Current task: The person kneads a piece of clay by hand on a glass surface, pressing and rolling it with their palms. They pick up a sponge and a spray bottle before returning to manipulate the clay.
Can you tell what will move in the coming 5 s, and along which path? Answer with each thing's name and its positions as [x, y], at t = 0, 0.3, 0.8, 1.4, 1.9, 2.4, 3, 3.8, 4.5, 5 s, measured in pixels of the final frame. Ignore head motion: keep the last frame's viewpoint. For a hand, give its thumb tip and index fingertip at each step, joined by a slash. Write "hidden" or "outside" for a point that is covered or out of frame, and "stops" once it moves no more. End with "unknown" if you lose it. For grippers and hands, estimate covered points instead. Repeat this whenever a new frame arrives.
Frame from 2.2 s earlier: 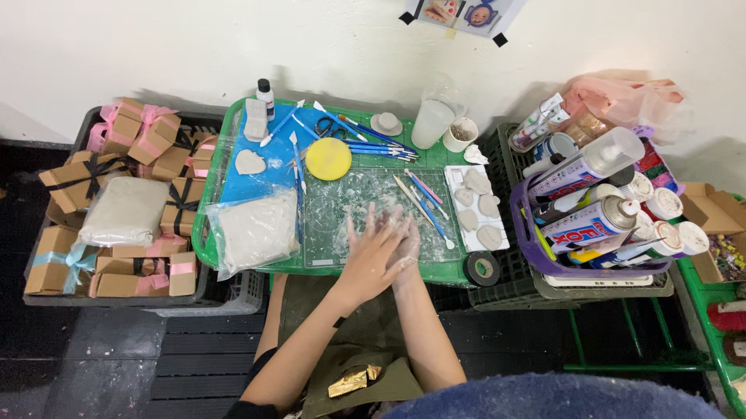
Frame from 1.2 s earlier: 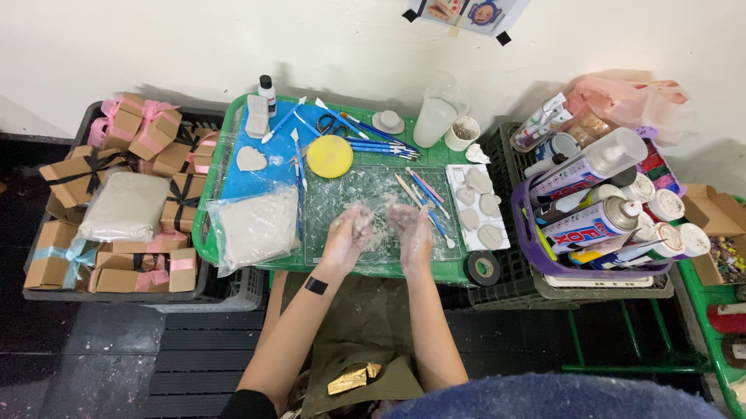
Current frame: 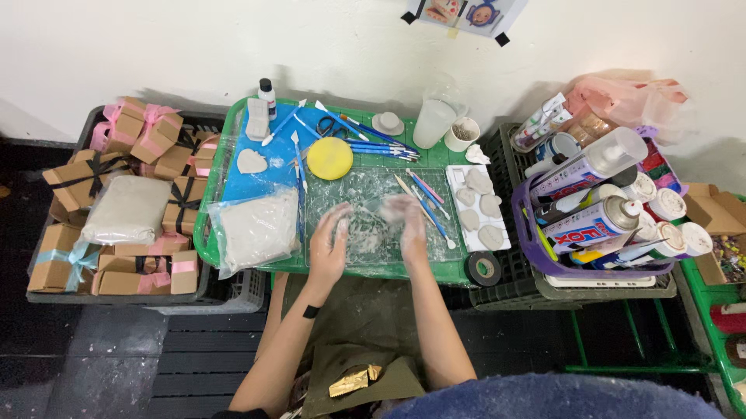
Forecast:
lump of gray clay: [390, 213] [373, 215] [376, 210] [356, 242] [391, 209] [359, 229] [374, 211] [406, 228] [393, 228] [368, 215]
left hand: [345, 224]/[352, 210] [334, 216]/[342, 205] [320, 214]/[335, 201] [319, 213]/[335, 205] [316, 213]/[338, 209] [315, 211]/[337, 208] [318, 213]/[338, 210] [322, 214]/[338, 209] [342, 216]/[348, 208] [369, 239]/[357, 203]
right hand: [423, 205]/[402, 204] [388, 211]/[388, 199] [380, 220]/[377, 199] [359, 252]/[352, 245] [394, 220]/[390, 201] [367, 247]/[365, 231] [371, 219]/[368, 211] [412, 230]/[406, 213] [406, 197]/[398, 223] [374, 224]/[371, 209]

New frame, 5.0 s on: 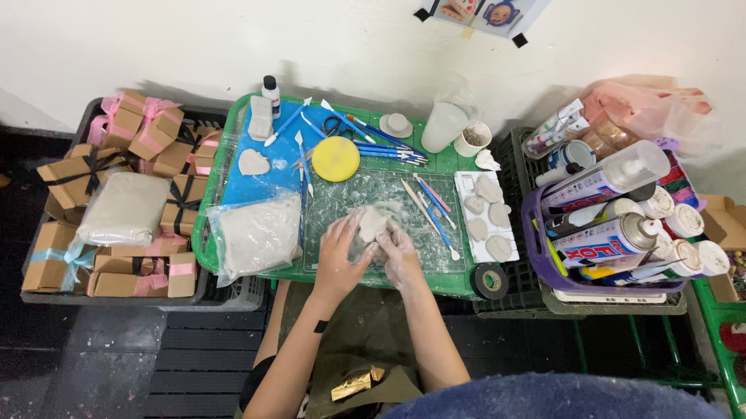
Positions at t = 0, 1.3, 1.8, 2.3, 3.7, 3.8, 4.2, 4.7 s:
lump of gray clay: [372, 223] [401, 250] [380, 240] [365, 240] [361, 237] [366, 254] [355, 237] [375, 233]
left hand: [373, 249]/[361, 212] [353, 260]/[358, 239] [342, 252]/[340, 227] [340, 249]/[339, 225] [341, 245]/[340, 225] [341, 244]/[340, 226] [343, 245]/[343, 225] [244, 165]/[236, 140]
right hand: [377, 232]/[375, 215] [434, 227]/[414, 256] [407, 223]/[425, 197] [366, 255]/[366, 234] [364, 249]/[362, 230] [374, 268]/[367, 248] [368, 246]/[368, 231] [380, 247]/[380, 226]

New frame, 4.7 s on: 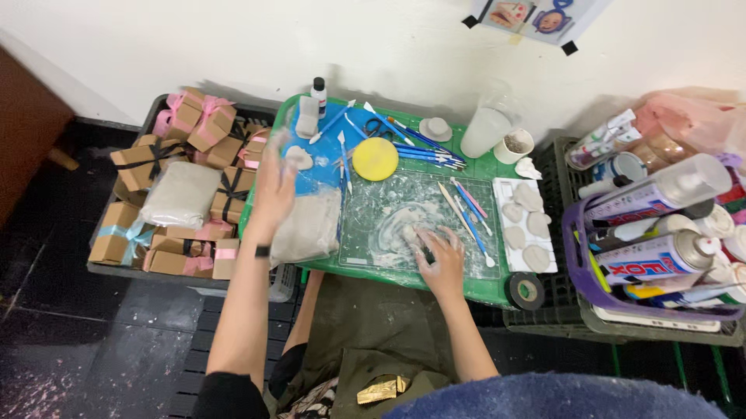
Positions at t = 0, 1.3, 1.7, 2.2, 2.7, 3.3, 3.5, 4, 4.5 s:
lump of gray clay: [411, 236] [411, 234] [411, 233] [411, 233] [412, 234] [412, 236] [415, 235] [424, 226] [417, 234]
left hand: [294, 162]/[289, 139] [309, 152]/[296, 113] [309, 154]/[295, 115] [315, 165]/[307, 123] [299, 148]/[290, 111] [277, 188]/[285, 161] [392, 253]/[396, 226] [390, 224]/[396, 211] [379, 227]/[383, 207]
right hand: [415, 251]/[418, 230] [415, 248]/[418, 229] [415, 249]/[418, 229] [414, 247]/[418, 227] [413, 246]/[417, 227] [400, 250]/[411, 222] [406, 240]/[414, 223] [451, 199]/[433, 220] [434, 222]/[434, 208]

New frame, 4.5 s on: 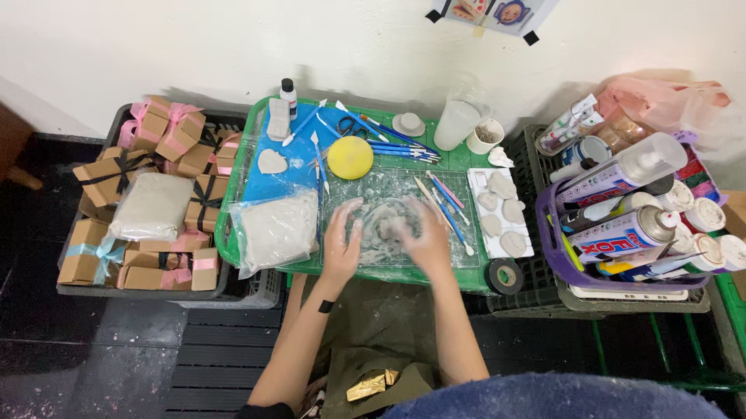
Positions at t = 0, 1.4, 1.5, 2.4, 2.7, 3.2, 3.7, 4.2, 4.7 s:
lump of gray clay: [393, 227] [351, 236] [377, 232] [384, 237] [388, 222] [379, 223] [437, 215] [427, 231] [376, 220]
left hand: [355, 222]/[357, 203] [327, 216]/[337, 198] [323, 217]/[334, 199] [326, 218]/[341, 203] [333, 220]/[349, 204] [332, 218]/[351, 205] [349, 222]/[357, 209] [366, 229]/[365, 216] [381, 233]/[373, 201]
right hand: [408, 213]/[408, 200] [354, 247]/[355, 225] [374, 238]/[377, 218] [386, 246]/[388, 221] [384, 232]/[393, 213] [374, 228]/[386, 213] [448, 207]/[445, 199] [449, 202]/[430, 225] [473, 206]/[422, 189]

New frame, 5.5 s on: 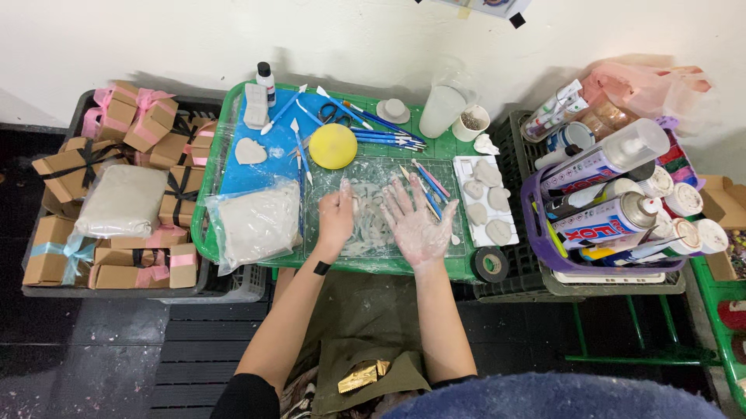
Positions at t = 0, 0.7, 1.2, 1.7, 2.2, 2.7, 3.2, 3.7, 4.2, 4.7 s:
lump of gray clay: [349, 206] [391, 217] [392, 208] [383, 204] [373, 227] [369, 226] [406, 228] [372, 237] [378, 232] [381, 229]
left hand: [348, 189]/[354, 205] [371, 232]/[378, 208] [290, 214]/[272, 203] [288, 221]/[272, 210] [373, 241]/[363, 209] [376, 232]/[377, 217] [382, 252]/[387, 226] [352, 203]/[385, 201] [365, 214]/[379, 201] [363, 202]/[379, 169]
right hand: [459, 199]/[411, 176] [394, 201]/[383, 201] [378, 213]/[396, 198] [385, 218]/[391, 202] [392, 230]/[392, 214] [408, 220]/[400, 208] [426, 202]/[411, 227] [377, 250]/[406, 195] [389, 257]/[382, 207] [390, 261]/[389, 212]

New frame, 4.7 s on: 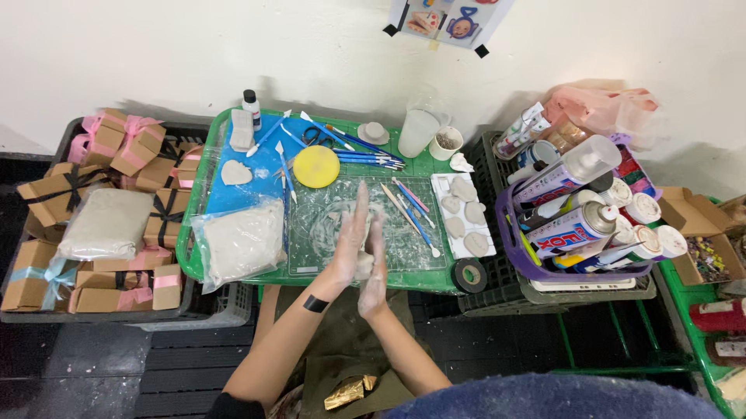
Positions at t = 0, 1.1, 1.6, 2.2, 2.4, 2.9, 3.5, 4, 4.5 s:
lump of gray clay: [365, 239] [368, 260] [358, 263] [356, 268] [386, 260] [385, 260] [371, 260] [384, 259] [369, 251]
left hand: [348, 213]/[362, 184] [337, 229]/[364, 198] [298, 211]/[354, 176] [323, 217]/[352, 176] [363, 245]/[375, 205] [350, 230]/[382, 204] [343, 216]/[374, 200] [364, 237]/[374, 203] [334, 218]/[359, 178]
right hand: [374, 268]/[373, 223] [374, 272]/[378, 210] [383, 305]/[375, 224] [377, 295]/[386, 229] [414, 251]/[423, 185] [385, 260]/[402, 212] [382, 312]/[386, 240] [390, 257]/[410, 199] [391, 315]/[408, 243]

